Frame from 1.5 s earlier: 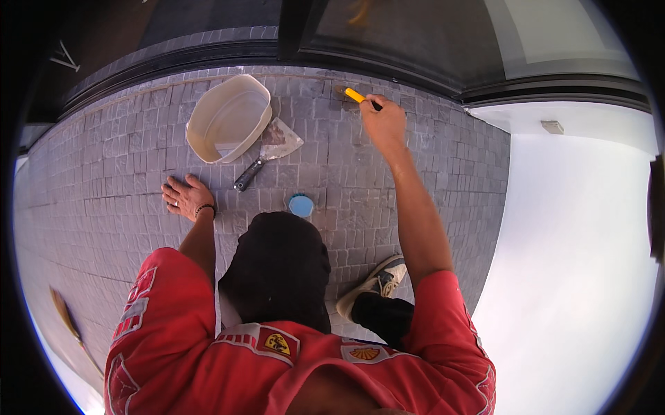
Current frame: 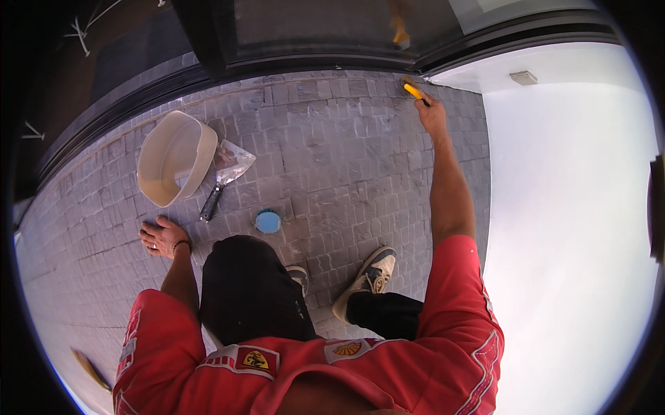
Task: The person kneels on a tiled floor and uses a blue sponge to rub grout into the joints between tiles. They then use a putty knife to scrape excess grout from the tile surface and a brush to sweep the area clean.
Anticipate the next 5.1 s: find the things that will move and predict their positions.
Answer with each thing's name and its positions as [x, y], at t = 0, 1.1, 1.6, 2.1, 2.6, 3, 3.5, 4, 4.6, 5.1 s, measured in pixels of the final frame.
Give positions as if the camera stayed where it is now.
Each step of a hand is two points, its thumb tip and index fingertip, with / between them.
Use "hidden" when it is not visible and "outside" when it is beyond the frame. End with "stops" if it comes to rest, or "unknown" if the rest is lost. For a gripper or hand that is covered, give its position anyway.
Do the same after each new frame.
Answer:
yellow-handled paintbrush: [414, 91] [324, 119] [297, 105] [160, 162] [179, 160] [238, 147] [405, 138] [281, 142] [413, 121] [374, 108]
right hand: [416, 100]/[421, 94] [346, 134]/[349, 123] [323, 111]/[325, 104] [158, 155]/[168, 139] [190, 154]/[195, 146] [293, 147]/[281, 148] [425, 146]/[416, 145] [273, 160]/[283, 149] [428, 120]/[424, 123] [382, 118]/[388, 113]

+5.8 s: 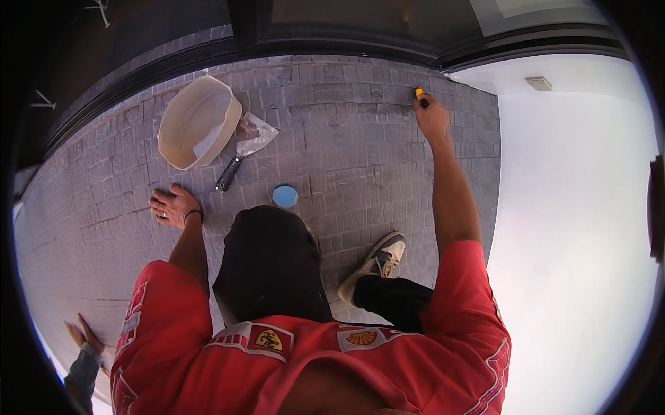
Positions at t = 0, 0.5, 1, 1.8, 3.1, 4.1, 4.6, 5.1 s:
yellow-handled paintbrush: [419, 94] [303, 101] [350, 129] [311, 130] [439, 134] [314, 134] [321, 176] [392, 144]
right hand: [416, 102]/[425, 99] [305, 129]/[305, 116] [377, 129]/[372, 128] [329, 138]/[328, 130] [456, 131]/[453, 134] [324, 158]/[324, 142] [335, 175]/[331, 160] [413, 150]/[409, 143]

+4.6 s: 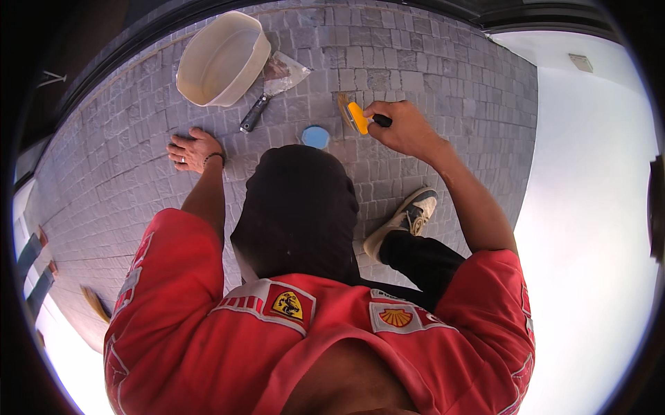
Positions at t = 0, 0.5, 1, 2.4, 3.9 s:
yellow-handled paintbrush: [357, 116] [433, 94] [395, 98] [405, 91] [442, 117]
left hand: [192, 129]/[171, 137] [192, 129]/[170, 137] [189, 127]/[169, 137] [297, 158]/[310, 123] [136, 200]/[124, 195]
right hand: [373, 116]/[368, 101] [454, 102]/[450, 95] [424, 113]/[417, 101] [405, 94]/[404, 87] [473, 128]/[462, 119]

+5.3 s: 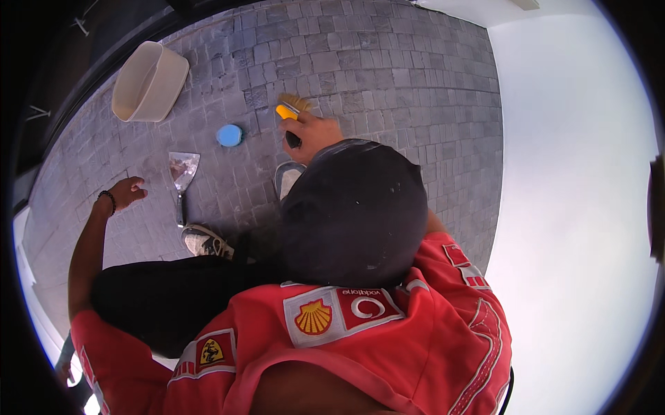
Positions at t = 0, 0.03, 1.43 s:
yellow-handled paintbrush: [288, 113] [282, 112] [425, 118]
right hand: [299, 136]/[296, 125] [291, 134]/[289, 122] [454, 136]/[445, 130]

